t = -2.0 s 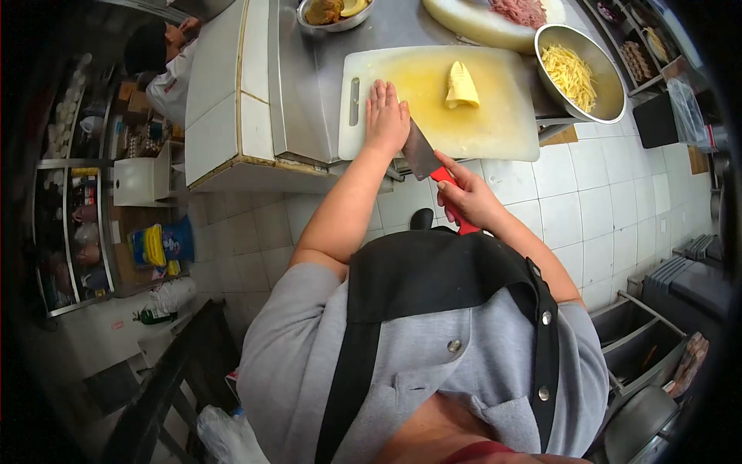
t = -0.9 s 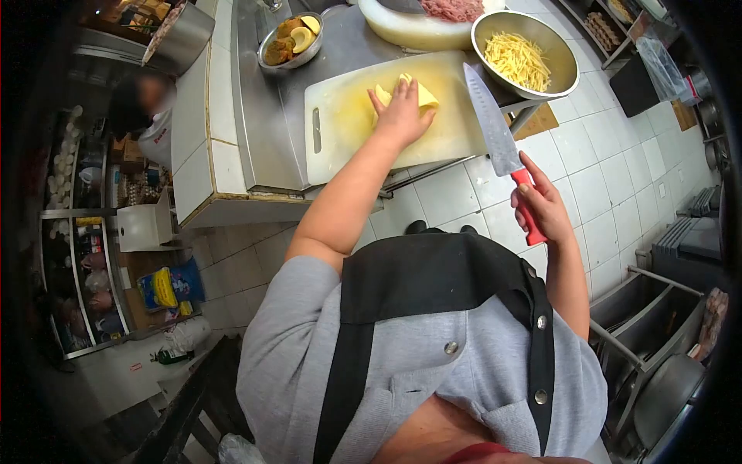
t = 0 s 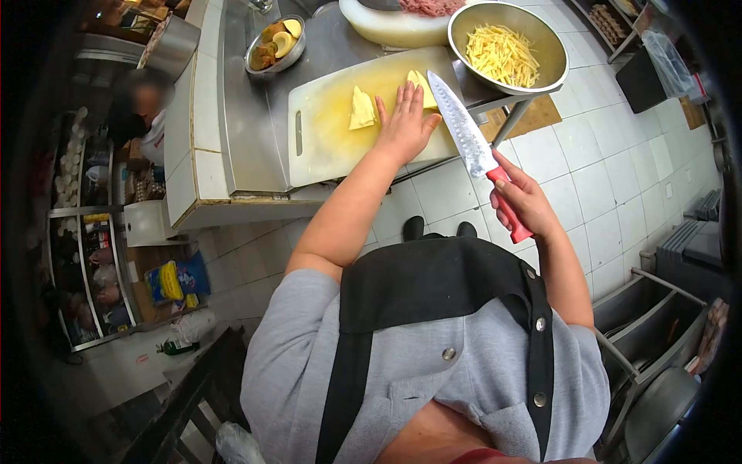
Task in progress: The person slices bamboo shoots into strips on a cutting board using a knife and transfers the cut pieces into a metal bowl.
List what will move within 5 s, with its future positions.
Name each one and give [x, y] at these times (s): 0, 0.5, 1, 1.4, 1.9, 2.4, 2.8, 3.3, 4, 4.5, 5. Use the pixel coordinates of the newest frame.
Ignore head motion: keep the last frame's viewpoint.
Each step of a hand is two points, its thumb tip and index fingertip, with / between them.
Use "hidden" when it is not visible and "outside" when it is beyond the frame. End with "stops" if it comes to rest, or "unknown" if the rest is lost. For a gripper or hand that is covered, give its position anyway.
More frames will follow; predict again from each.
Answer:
red-handled chef's knife: [473, 147] [461, 135] [455, 133] [446, 130] [429, 114] [396, 108] [402, 120] [410, 132] [448, 147] [453, 147] [447, 149]
right hand: [500, 182]/[493, 154] [484, 165]/[479, 139] [478, 164]/[476, 140] [464, 161]/[463, 136] [437, 139]/[439, 117] [413, 147]/[416, 113] [420, 164]/[421, 124] [426, 171]/[431, 136] [465, 185]/[468, 157] [471, 184]/[473, 155] [464, 185]/[466, 157]

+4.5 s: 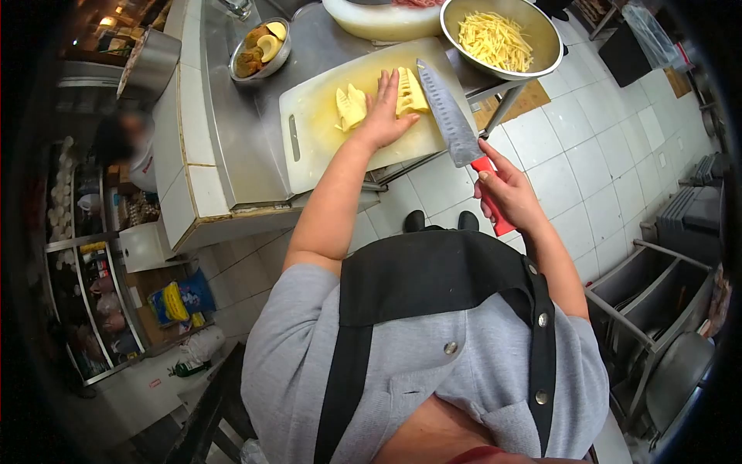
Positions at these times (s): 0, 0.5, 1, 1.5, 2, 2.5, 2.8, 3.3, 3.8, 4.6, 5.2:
red-handled chef's knife: [459, 137] [454, 140] [440, 122] [432, 119] [417, 118] [372, 125] [360, 133] [376, 148] [438, 127] [456, 139] [444, 121]
left hand: [415, 115]/[395, 72] [433, 112]/[410, 77] [433, 112]/[410, 77] [433, 111]/[409, 75] [427, 104]/[400, 73] [331, 102]/[319, 75] [356, 120]/[354, 93] [349, 124]/[349, 102] [362, 118]/[341, 94] [420, 98]/[397, 77] [420, 97]/[401, 78]
right hand: [483, 174]/[480, 144] [475, 175]/[473, 147] [456, 153]/[455, 127] [447, 149]/[445, 122] [426, 144]/[425, 119] [391, 153]/[390, 124] [374, 162]/[377, 134] [394, 182]/[398, 151] [457, 169]/[463, 135] [476, 174]/[474, 144] [462, 153]/[459, 123]

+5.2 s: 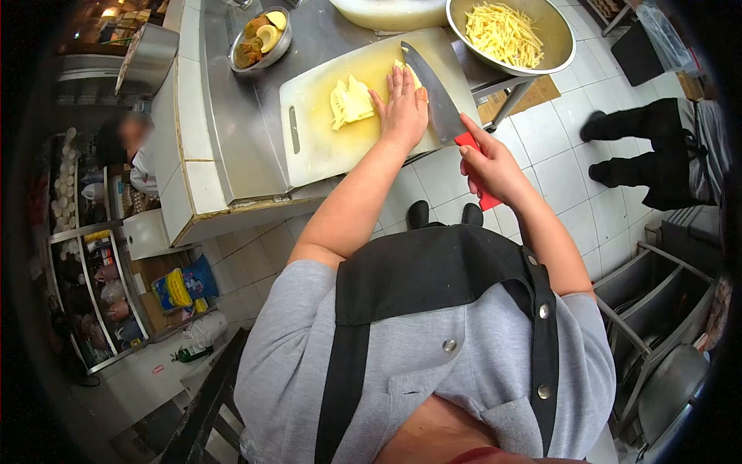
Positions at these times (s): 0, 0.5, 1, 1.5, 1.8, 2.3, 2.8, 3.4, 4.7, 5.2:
red-handled chef's knife: [446, 117] [439, 114] [417, 113] [361, 128] [345, 139] [340, 143] [340, 141] [343, 139] [452, 130] [448, 133]
left hand: [423, 90]/[404, 70] [423, 89]/[400, 68] [416, 85]/[389, 69] [343, 97]/[337, 73] [344, 114]/[346, 98] [344, 112]/[339, 92] [327, 111]/[341, 105] [331, 117]/[331, 118] [420, 103]/[403, 74] [428, 100]/[405, 67]
right hand: [465, 152]/[462, 120] [453, 146]/[450, 115] [428, 143]/[426, 113] [377, 160]/[379, 126] [355, 168]/[358, 136] [354, 176]/[355, 141] [357, 171]/[355, 138] [356, 170]/[359, 137] [468, 168]/[472, 137] [461, 172]/[464, 141]

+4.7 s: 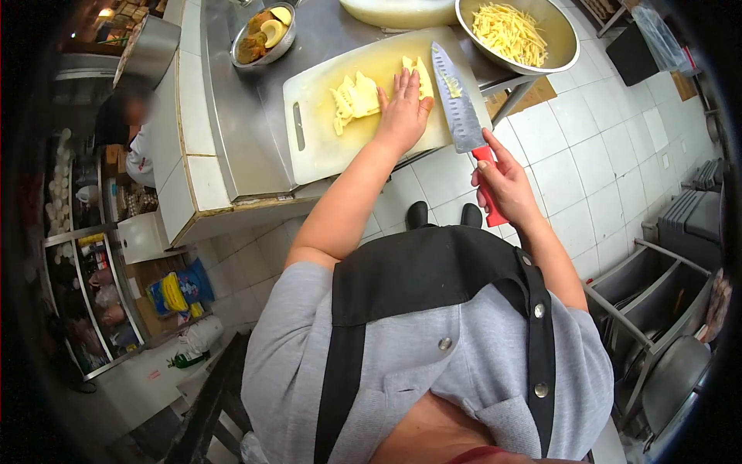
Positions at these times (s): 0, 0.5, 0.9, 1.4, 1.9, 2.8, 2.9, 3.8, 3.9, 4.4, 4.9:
red-handled chef's knife: [464, 125] [459, 129] [456, 125] [443, 118] [434, 115] [410, 125] [412, 125] [470, 160] [464, 160] [457, 153] [429, 129]
right hand: [480, 163]/[482, 133] [473, 168]/[475, 137] [472, 163]/[473, 133] [455, 153]/[457, 123] [447, 144]/[446, 116] [425, 152]/[426, 124] [427, 154]/[427, 125] [495, 201]/[495, 165] [489, 203]/[488, 168] [479, 194]/[481, 157] [445, 167]/[446, 134]

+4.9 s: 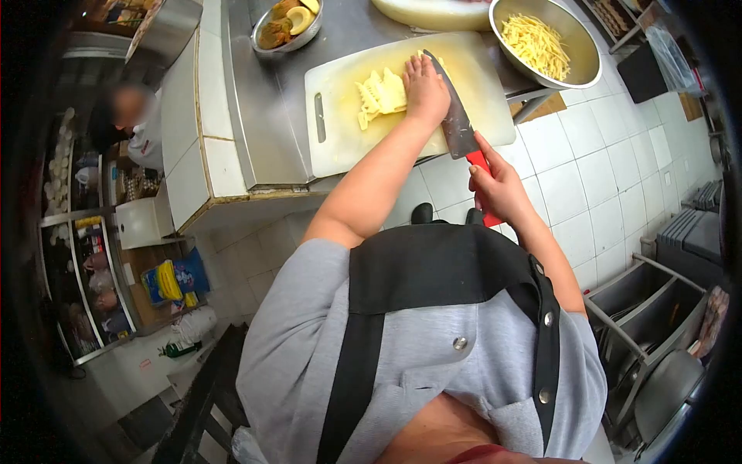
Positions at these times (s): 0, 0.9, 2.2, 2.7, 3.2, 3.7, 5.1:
red-handled chef's knife: [458, 131] [490, 124] [487, 120] [486, 120] [486, 118] [487, 125] [475, 122]
right hand: [472, 170]/[473, 138] [499, 165]/[504, 132] [498, 155]/[503, 125] [498, 156]/[504, 126] [497, 156]/[504, 126] [498, 163]/[503, 132] [491, 156]/[488, 125]

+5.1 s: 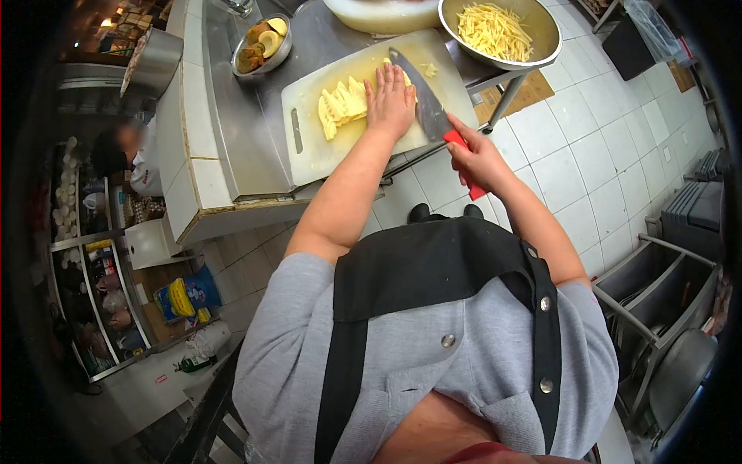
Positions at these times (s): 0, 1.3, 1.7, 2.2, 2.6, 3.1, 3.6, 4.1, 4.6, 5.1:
red-handled chef's knife: [432, 116] [351, 136] [365, 166] [470, 141] [460, 125] [447, 128] [445, 128] [437, 118] [428, 125] [489, 165]
left hand: [412, 87]/[395, 66] [340, 87]/[322, 72] [331, 105]/[318, 94] [336, 114]/[318, 95] [412, 89]/[395, 64] [406, 82]/[393, 62] stops
right hand: [451, 146]/[449, 117] [371, 160]/[368, 129] [400, 192]/[387, 160] [495, 182]/[494, 148] [478, 157]/[479, 130] [463, 165]/[463, 135] [463, 161]/[463, 133] [456, 150]/[454, 122] [451, 154]/[445, 125] [523, 203]/[512, 165]

